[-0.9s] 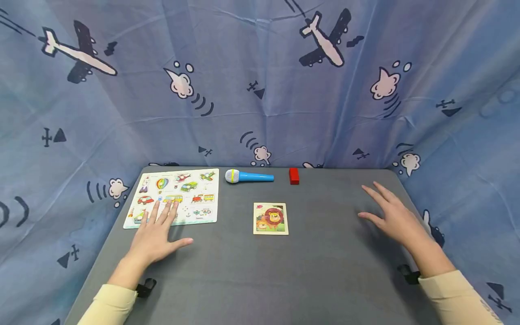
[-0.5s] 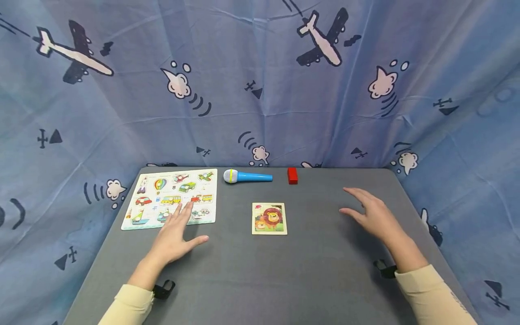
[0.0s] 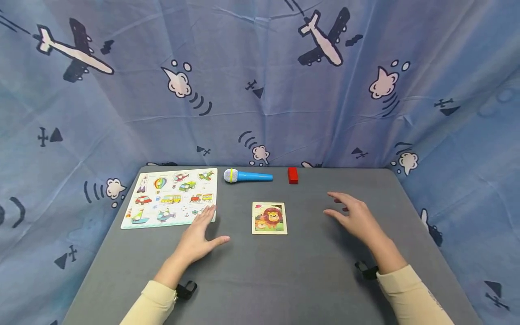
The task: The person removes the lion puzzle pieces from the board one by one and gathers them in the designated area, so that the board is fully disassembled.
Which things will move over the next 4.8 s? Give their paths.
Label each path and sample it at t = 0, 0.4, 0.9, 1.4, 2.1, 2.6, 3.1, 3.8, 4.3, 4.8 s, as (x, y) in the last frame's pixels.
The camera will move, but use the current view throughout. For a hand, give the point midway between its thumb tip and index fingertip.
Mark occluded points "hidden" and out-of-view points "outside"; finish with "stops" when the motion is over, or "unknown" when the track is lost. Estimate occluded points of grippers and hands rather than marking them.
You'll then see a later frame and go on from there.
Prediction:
cream corner puzzle piece with red mark: (259, 209) (259, 209) (259, 209) (259, 209) (259, 209) (259, 209) (257, 208) (260, 206) (260, 203) (270, 198)
left hand: (232, 221) (249, 223) (261, 222) (265, 222) unknown
right hand: (335, 202) (320, 205) (298, 207) (278, 206) (266, 207) (266, 208) (264, 208) (265, 209) (267, 202) (278, 195)

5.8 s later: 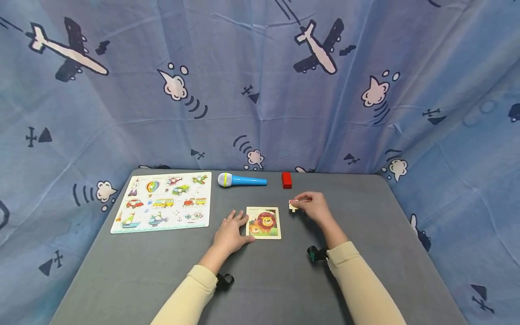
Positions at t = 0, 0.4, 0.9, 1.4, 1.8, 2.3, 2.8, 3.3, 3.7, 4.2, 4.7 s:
right hand: (302, 201) (306, 204) (306, 197) (295, 197) (285, 202) (271, 209) (263, 212) stops

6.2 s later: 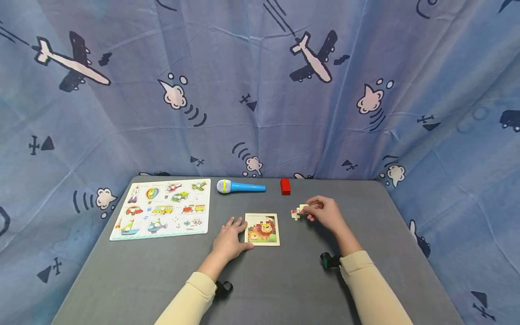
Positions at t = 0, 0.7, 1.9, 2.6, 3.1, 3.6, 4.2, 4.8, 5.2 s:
corner puzzle piece with foliage and mane: (271, 220) (271, 220) (271, 220) (271, 220) (272, 219) (272, 219) (288, 210) (305, 206) (319, 206)
right hand: (313, 206) (319, 210) (285, 210) (275, 222) (275, 222) (275, 220) (295, 206) (313, 203) (327, 201)

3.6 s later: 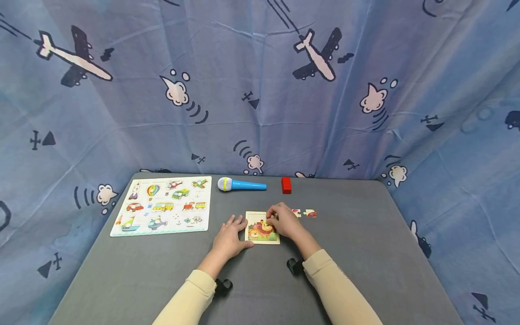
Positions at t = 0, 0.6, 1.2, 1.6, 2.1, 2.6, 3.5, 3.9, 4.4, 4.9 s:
corner puzzle piece with foliage and mane: (273, 218) (289, 209) (307, 205) (320, 206) (324, 213) stops
right hand: (276, 219) (297, 205) (315, 202) (329, 201) (333, 207) (333, 206) (310, 203) (297, 208) (276, 217) (261, 223)

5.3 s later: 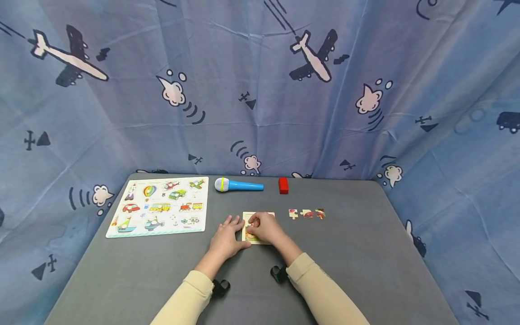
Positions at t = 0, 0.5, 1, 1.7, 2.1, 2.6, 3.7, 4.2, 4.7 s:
edge puzzle piece with orange cub head: (250, 227) (251, 225) (253, 225) (256, 217) (273, 214) (292, 219) (295, 224) hidden hidden
right hand: (257, 226) (258, 226) (259, 226) (266, 215) (282, 210) (302, 216) (303, 220) (289, 215) (274, 221)

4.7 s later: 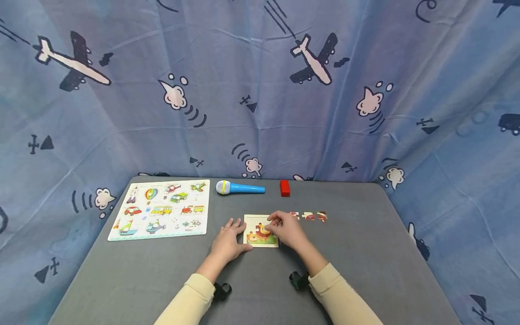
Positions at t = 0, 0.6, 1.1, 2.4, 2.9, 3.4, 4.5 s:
center puzzle piece with lion face: (262, 230) (262, 230) (262, 227) (285, 225) (304, 224) (311, 228) hidden
right hand: (275, 223) (268, 228) (268, 228) (294, 219) (315, 220) (321, 225) (300, 220)

